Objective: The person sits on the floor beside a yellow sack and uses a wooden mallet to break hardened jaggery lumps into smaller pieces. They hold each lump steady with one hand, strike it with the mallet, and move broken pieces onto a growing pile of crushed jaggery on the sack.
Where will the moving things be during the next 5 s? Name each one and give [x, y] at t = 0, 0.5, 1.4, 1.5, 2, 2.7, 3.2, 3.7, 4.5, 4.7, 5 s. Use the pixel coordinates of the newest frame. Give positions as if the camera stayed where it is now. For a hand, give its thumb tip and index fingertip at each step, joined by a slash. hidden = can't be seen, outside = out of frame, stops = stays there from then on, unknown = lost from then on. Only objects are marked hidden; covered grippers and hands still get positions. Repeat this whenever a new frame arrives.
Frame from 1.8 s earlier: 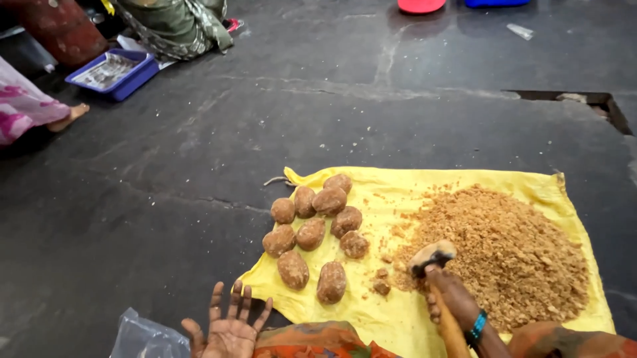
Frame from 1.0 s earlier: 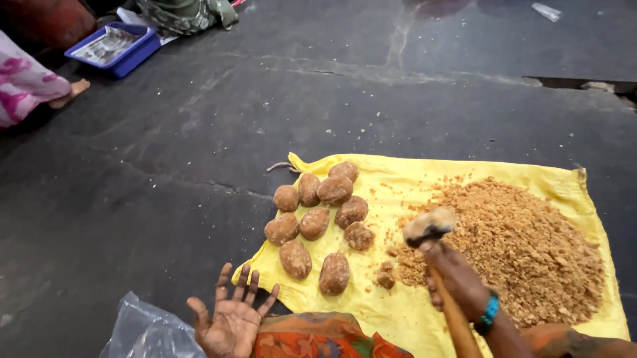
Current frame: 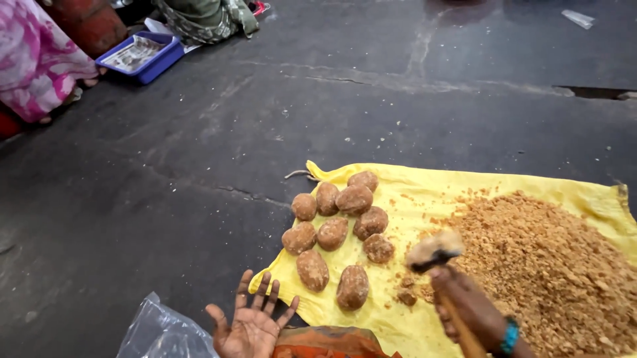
wooden-handled mallet: [446, 288] [455, 290] [439, 299] [450, 293] [467, 298] [506, 296] [505, 306] [473, 324] [455, 295] [471, 300] [477, 280]
left hand: [207, 307]/[250, 274] [205, 309]/[249, 275] [200, 314]/[245, 277] [201, 310]/[247, 274] [203, 310]/[246, 276] [207, 304]/[250, 272] [286, 299]/[296, 278] [410, 293]/[410, 278] [331, 287]/[339, 269] [288, 286]/[305, 264] [254, 288]/[276, 267]
right hand: [430, 270]/[428, 279] [439, 266]/[436, 281] [425, 275]/[421, 283] [436, 267]/[433, 280] [449, 264]/[441, 276] [490, 261]/[483, 276] [483, 276]/[480, 293] [458, 293]/[459, 310] [441, 270]/[439, 272] [455, 277]/[448, 286] [465, 254]/[457, 268]

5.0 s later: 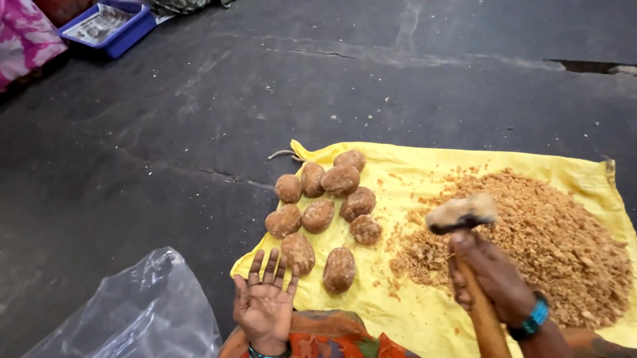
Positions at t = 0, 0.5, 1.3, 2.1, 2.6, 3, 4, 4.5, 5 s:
wooden-handled mallet: [468, 263] [476, 256] [434, 265] [483, 260] [471, 276] [464, 294] [451, 306] [503, 318] [483, 315]
right hand: [457, 236]/[448, 251] [472, 234]/[458, 254] [432, 251]/[429, 259] [472, 243]/[465, 257] [458, 258]/[454, 270] [451, 277]/[450, 290] [445, 290]/[444, 300] [492, 318]/[491, 316] [380, 321]/[366, 304]

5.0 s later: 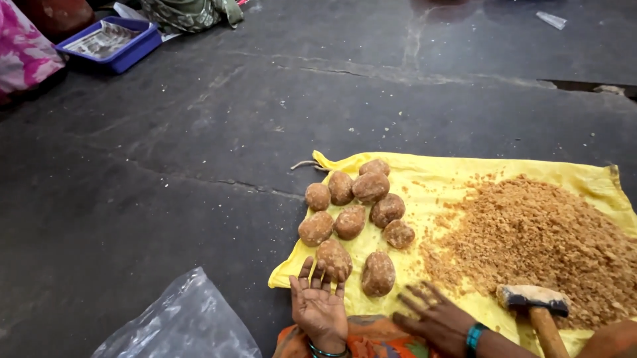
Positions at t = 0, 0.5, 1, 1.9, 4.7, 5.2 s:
round brown jaggery lump: [399, 235] [399, 235] [399, 235] [399, 235] [415, 235] [460, 241]
left hand: [289, 278]/[308, 260] [291, 280]/[310, 263] [290, 277]/[311, 263] [304, 278]/[315, 284] [410, 237]/[394, 220] [444, 267]/[448, 227]
right hand: [423, 324]/[405, 307] [490, 247]/[469, 238] [437, 246]/[434, 245] [500, 243]/[500, 236] unknown

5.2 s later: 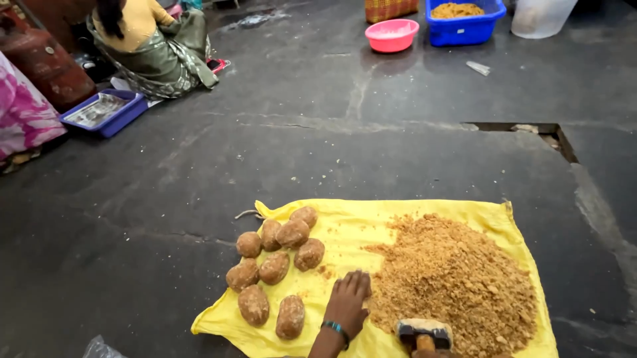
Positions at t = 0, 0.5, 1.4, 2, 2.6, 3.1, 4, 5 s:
wooden-handled mallet: hidden hidden [367, 283] [367, 283] [363, 286] [386, 263] [387, 294] [379, 285]
left hand: [363, 311]/[364, 271] [358, 355]/[335, 317] [332, 336]/[330, 323] [332, 339]/[330, 324] stops

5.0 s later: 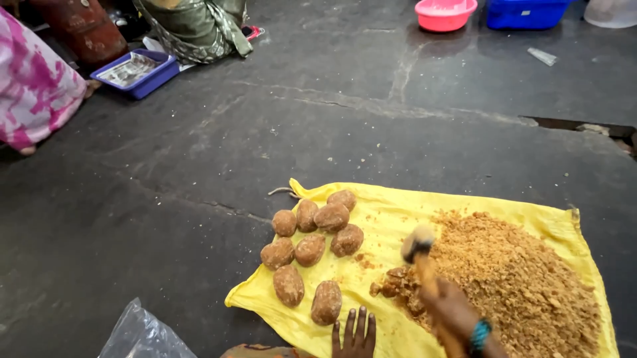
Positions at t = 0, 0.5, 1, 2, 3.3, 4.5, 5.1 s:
wooden-handled mallet: [428, 278] [443, 273] [441, 277] [456, 283] [470, 300] [447, 314] [447, 305]
left hand: [366, 329]/[369, 313] [364, 330]/[369, 312] [362, 331]/[369, 312] outside/[371, 313] outside/[372, 313] stops
right hand: [419, 290]/[426, 285] [431, 283]/[436, 285] [429, 290]/[432, 288] [442, 293]/[446, 293] [454, 310]/[458, 307] [441, 325]/[450, 320] [436, 313]/[441, 312]

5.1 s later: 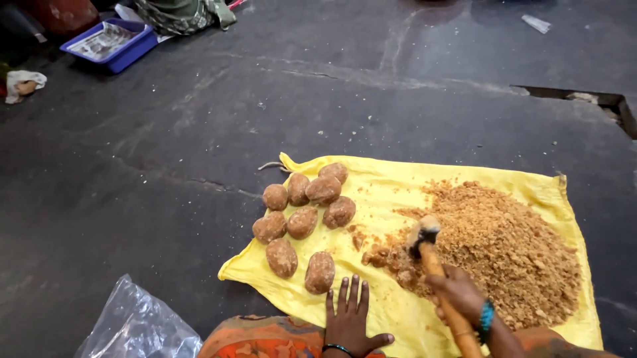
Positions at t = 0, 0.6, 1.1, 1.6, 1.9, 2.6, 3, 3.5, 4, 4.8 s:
wooden-handled mallet: [435, 271] [444, 266] [438, 267] [435, 267] [414, 273] [439, 268] [418, 276] [419, 282] [413, 293] [407, 285]
right hand: [424, 278]/[429, 277] [433, 272]/[435, 273] [426, 274]/[429, 274] [425, 274]/[428, 273] [407, 279]/[411, 274] [429, 277]/[431, 280] [409, 282]/[414, 282] [411, 293]/[416, 287] [405, 301]/[409, 292] [400, 291]/[409, 282]

